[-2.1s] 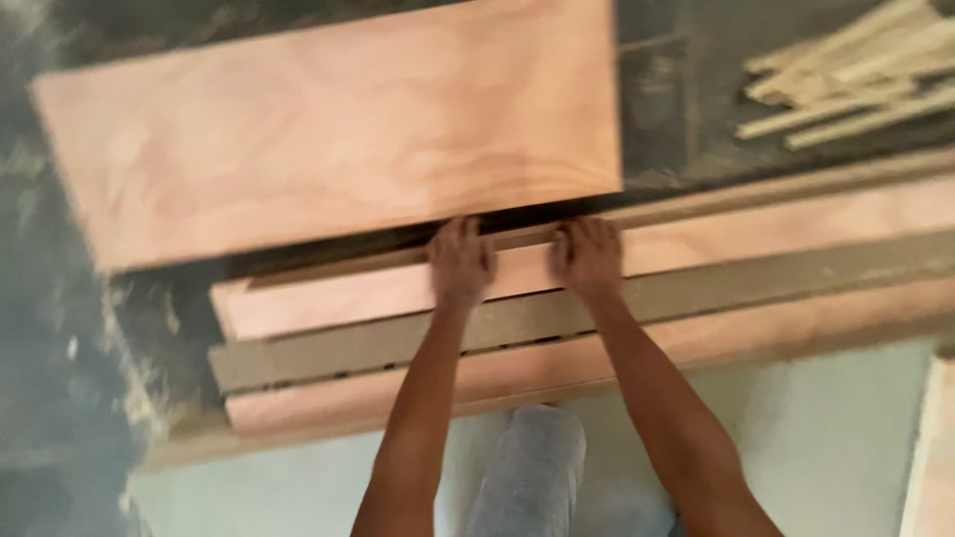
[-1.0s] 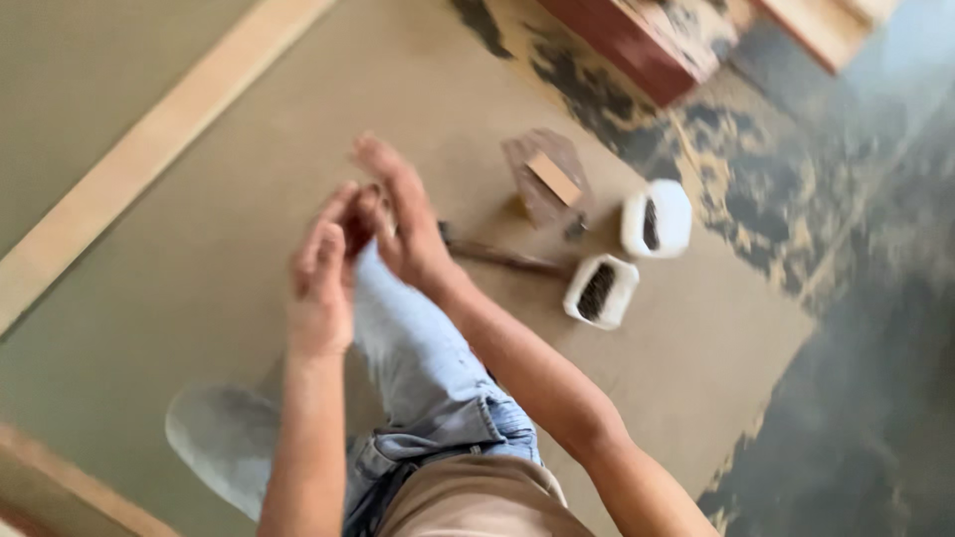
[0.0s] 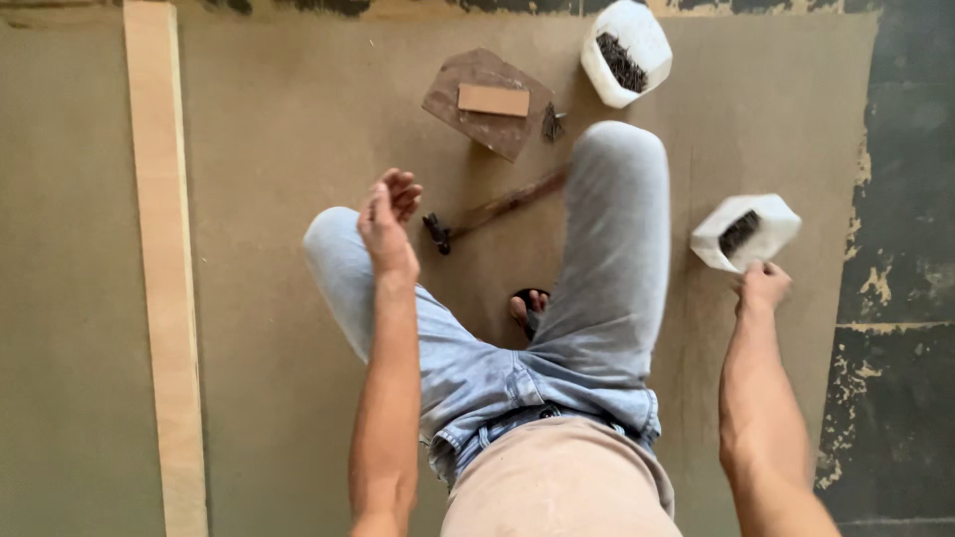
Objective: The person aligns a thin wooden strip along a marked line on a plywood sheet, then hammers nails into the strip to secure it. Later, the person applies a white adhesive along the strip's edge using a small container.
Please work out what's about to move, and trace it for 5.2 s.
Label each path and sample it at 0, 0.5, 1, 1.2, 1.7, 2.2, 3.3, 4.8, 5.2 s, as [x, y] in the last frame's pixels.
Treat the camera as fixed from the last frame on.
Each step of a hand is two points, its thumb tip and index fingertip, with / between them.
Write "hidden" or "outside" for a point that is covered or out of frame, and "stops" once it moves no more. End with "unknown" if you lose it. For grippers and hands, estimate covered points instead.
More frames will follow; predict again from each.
wide plywood panel printed CORE PANEL: [439, 66] [439, 66] [439, 66] [439, 66] [449, 115] [537, 74] [267, 153] [92, 233] [123, 384]
narrow plywood strip with stripes and '& B' print: hidden hidden outside outside [430, 47] [522, 5] [301, 111] [120, 217] [139, 384]
narrow plywood strip with 'PLY' print: hidden hidden outside outside outside outside [364, 93] [208, 187] [238, 338]
small white plastic container of nails: [745, 233] [732, 265] [732, 265] [732, 265] [732, 265] [732, 265] [732, 265] hidden hidden
left hand: [380, 186]/[396, 173] [391, 149]/[403, 141] [479, 165]/[479, 181] [472, 169]/[466, 192] [487, 209]/[489, 228] [492, 185]/[492, 203] [301, 272]/[324, 247] [236, 431]/[276, 410] outside
right hand: [754, 257]/[748, 255] [631, 52]/[631, 46] [620, 90]/[622, 92] outside outside outside [398, 242]/[393, 243] [144, 94]/[153, 88] [218, 297]/[224, 297]

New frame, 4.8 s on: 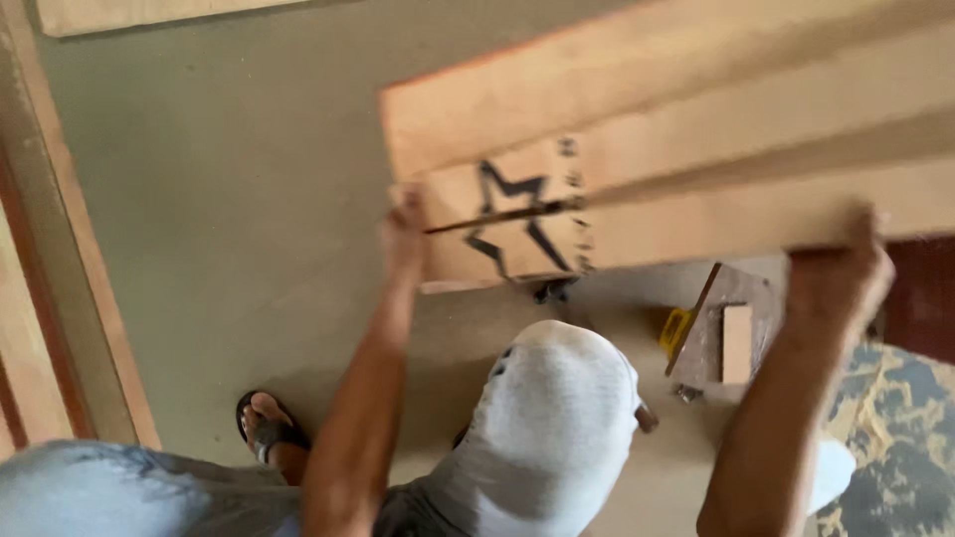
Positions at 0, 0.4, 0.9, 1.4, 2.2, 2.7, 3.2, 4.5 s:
wide plywood panel printed CORE PANEL: [671, 67] [429, 22] outside outside stops
narrow plywood strip with stripes and '& B' print: [701, 127] [474, 87] outside outside outside outside outside outside
narrow plywood strip with 'PLY' print: [716, 216] [483, 156] [471, 63] [475, 37] [477, 97] [472, 50] [459, 54] [456, 76]
left hand: [410, 190]/[420, 214] [194, 121]/[212, 144] outside/[227, 17] [328, 71]/[329, 43] [372, 169]/[361, 115] [293, 97]/[252, 76] [294, 96]/[248, 75] [272, 51]/[261, 37]
right hand: [862, 214]/[848, 195] [559, 164]/[551, 159] [588, 196]/[642, 183] [543, 130]/[579, 94] [537, 172]/[545, 125] [530, 139]/[584, 119] [524, 135]/[567, 119] [493, 44]/outside

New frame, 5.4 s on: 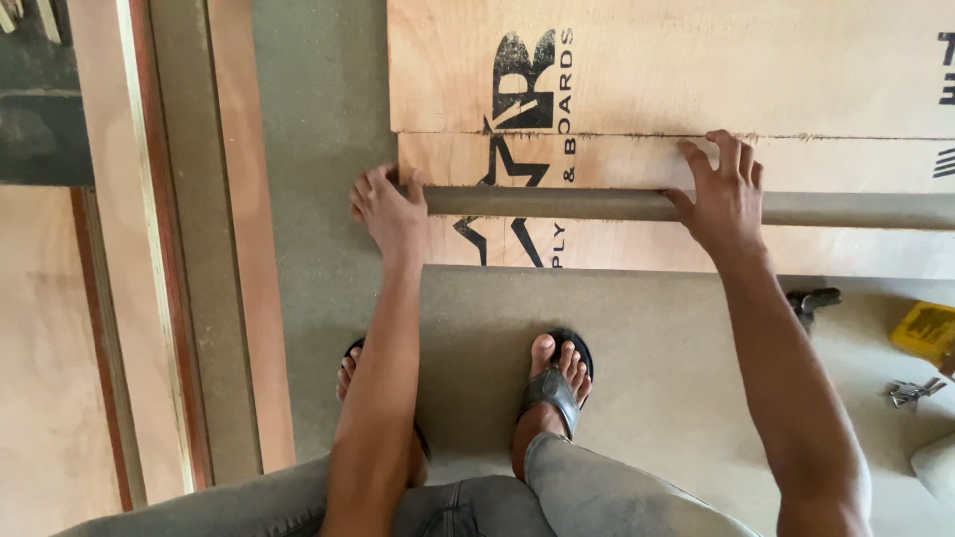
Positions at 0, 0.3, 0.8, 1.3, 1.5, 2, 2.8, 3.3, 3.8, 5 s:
left hand: [416, 174]/[390, 171] [417, 161]/[386, 139] [416, 158]/[387, 134] [413, 159]/[385, 134] [413, 159]/[386, 133] [411, 159]/[384, 130] [408, 154]/[380, 126] [409, 155]/[382, 130] [411, 151]/[384, 125] [403, 208]/[385, 191]
right hand: [665, 196]/[684, 148] [663, 198]/[678, 154] [672, 198]/[681, 159] [646, 199]/[672, 158] [647, 196]/[671, 156] [647, 195]/[668, 159] [642, 193]/[665, 158] [644, 190]/[667, 155] [646, 190]/[670, 155] [715, 203]/[769, 195]

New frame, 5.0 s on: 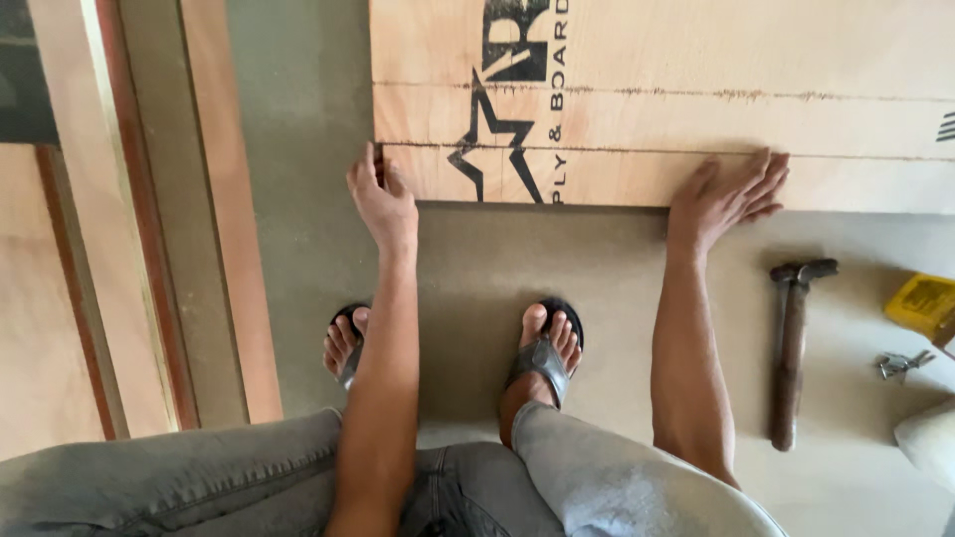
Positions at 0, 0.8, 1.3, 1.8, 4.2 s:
wide plywood panel printed CORE PANEL: [671, 42] [671, 42] [671, 42] outside [599, 108]
narrow plywood strip with stripes and '& B' print: [671, 122] [671, 122] [671, 122] [770, 122] outside
narrow plywood strip with 'PLY' print: [671, 179] [680, 176] [697, 175] [781, 160] outside
left hand: [389, 162]/[369, 143] [387, 157]/[377, 141] [437, 79]/[411, 39] outside [698, 257]/[701, 256]
right hand: [716, 158]/[773, 148] [716, 156]/[774, 148] [708, 171]/[789, 186] [672, 178]/[750, 187] outside

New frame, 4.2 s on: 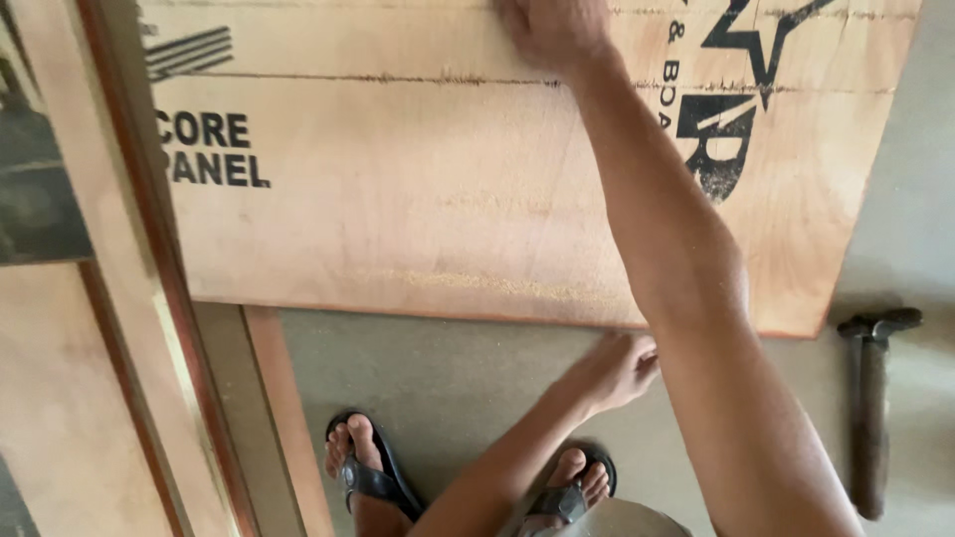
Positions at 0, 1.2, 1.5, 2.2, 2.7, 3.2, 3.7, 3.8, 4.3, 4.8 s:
wide plywood panel printed CORE PANEL: [515, 201] [489, 137] [495, 100] [588, 167] [533, 123] [554, 124] [565, 130] [566, 136] [706, 111] [706, 111]
narrow plywood strip with stripes and '& B' print: [515, 45] outside outside outside outside outside outside outside outside [559, 300]
narrow plywood strip with 'PLY' print: [455, 4] hidden hidden outside outside outside outside outside hidden hidden
left hand: [661, 357]/[667, 351] [496, 246]/[478, 185] [508, 216]/[493, 155] [768, 259]/[834, 256] [715, 150]/[714, 89] [719, 159]/[714, 103] [719, 170]/[714, 113] [724, 169]/[719, 111] [739, 174]/[730, 127] [632, 328]/[625, 297]
right hand: outside [627, 227]/[656, 182] [622, 233]/[656, 194] [877, 287]/[897, 243] outside outside outside outside [907, 35]/outside [700, 248]/[752, 233]

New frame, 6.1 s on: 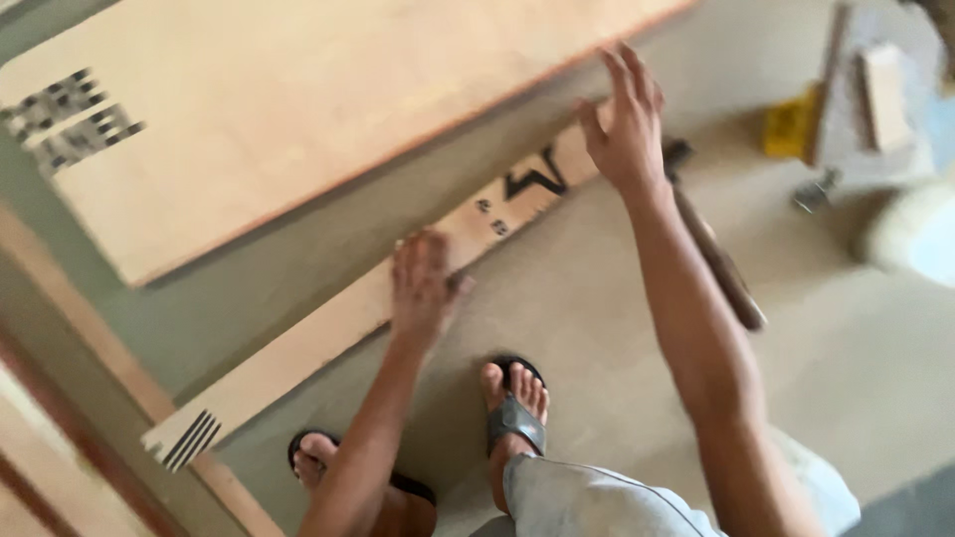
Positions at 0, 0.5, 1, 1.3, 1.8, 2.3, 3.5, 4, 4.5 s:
narrow plywood strip with stripes and '& B' print: [395, 280] [409, 251] [373, 253] [368, 240] [383, 232] [372, 237] [380, 217] stops
hammer with wooden handle: [713, 246] [713, 246] [713, 246] [713, 246] [713, 246] [713, 246] [741, 232] [779, 189] [736, 219]
small pile of loose nails: [813, 192] [813, 192] [777, 201] [759, 205] [663, 134] [657, 178] stops
left hand: [474, 280]/[441, 231] [500, 235]/[494, 190] [508, 218]/[501, 162] [511, 203]/[514, 160] [509, 199]/[512, 157] [503, 201]/[505, 163] [634, 144]/[635, 138] [643, 163]/[652, 146] [659, 155]/[663, 144]
right hand: [581, 113]/[608, 60] [702, 252]/[722, 240] [782, 180]/[772, 175] [739, 197]/[778, 176] [661, 128]/[668, 91] [688, 200]/[696, 178] [746, 260]/[758, 271] [774, 199]/[772, 212] [737, 225]/[731, 241]

